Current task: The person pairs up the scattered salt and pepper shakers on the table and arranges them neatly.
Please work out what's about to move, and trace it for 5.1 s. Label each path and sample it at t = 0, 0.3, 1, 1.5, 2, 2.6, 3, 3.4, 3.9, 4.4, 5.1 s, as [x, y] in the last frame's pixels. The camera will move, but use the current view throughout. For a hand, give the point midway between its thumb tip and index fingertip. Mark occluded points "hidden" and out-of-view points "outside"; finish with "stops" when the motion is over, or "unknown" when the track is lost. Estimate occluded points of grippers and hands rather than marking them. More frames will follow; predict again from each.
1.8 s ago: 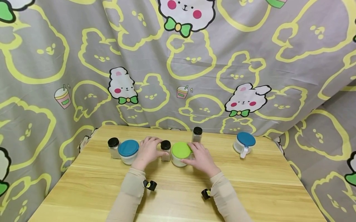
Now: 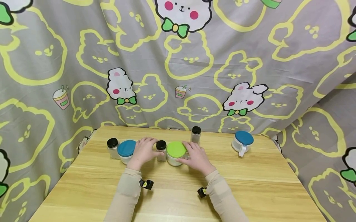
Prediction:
left hand: [161, 147] [162, 146] [163, 143] [165, 143] [172, 144] [183, 147] [189, 149] [194, 146] [199, 143] [202, 138] [200, 129]
right hand: [180, 151] [181, 150] [191, 148] [198, 150] [208, 150] [218, 147] [223, 146] [229, 145] [238, 144] [244, 146] [247, 148]

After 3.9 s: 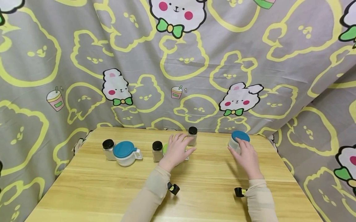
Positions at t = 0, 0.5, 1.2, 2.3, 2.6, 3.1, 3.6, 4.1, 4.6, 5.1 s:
glass shaker with black cap: [192, 136] [192, 136] [193, 136] [196, 139] [199, 141] [202, 143] [203, 143] [205, 146] [207, 150] [207, 153]
seasoning pot with blue lid: [239, 141] [239, 141] [240, 142] [240, 142] [240, 142] [241, 144] [242, 146] [242, 146] [243, 147] [244, 149]
left hand: [196, 143] [198, 138] [196, 130] [198, 133] [200, 135] [204, 139] [204, 140] [207, 143] [208, 147] [208, 150]
right hand: [234, 144] [240, 145] [243, 148] [243, 150] [247, 150] [254, 152] [259, 152] stops

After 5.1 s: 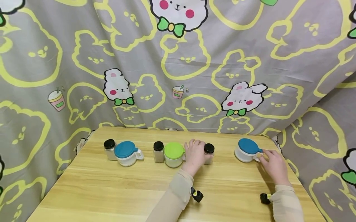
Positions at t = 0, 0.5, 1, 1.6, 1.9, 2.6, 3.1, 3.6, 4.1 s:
glass shaker with black cap: [209, 154] [208, 155] [209, 157] [211, 158] [213, 159] [217, 158] stops
seasoning pot with blue lid: [246, 150] [246, 151] [245, 154] [244, 156] [243, 157] [240, 158] [237, 159] [235, 159] [234, 159]
left hand: [210, 151] [210, 152] [210, 154] [213, 157] [215, 157] [219, 155] [220, 154] stops
right hand: [264, 155] [264, 156] [263, 157] [262, 158] [261, 159] [257, 159] [255, 159] [252, 159] [250, 159]

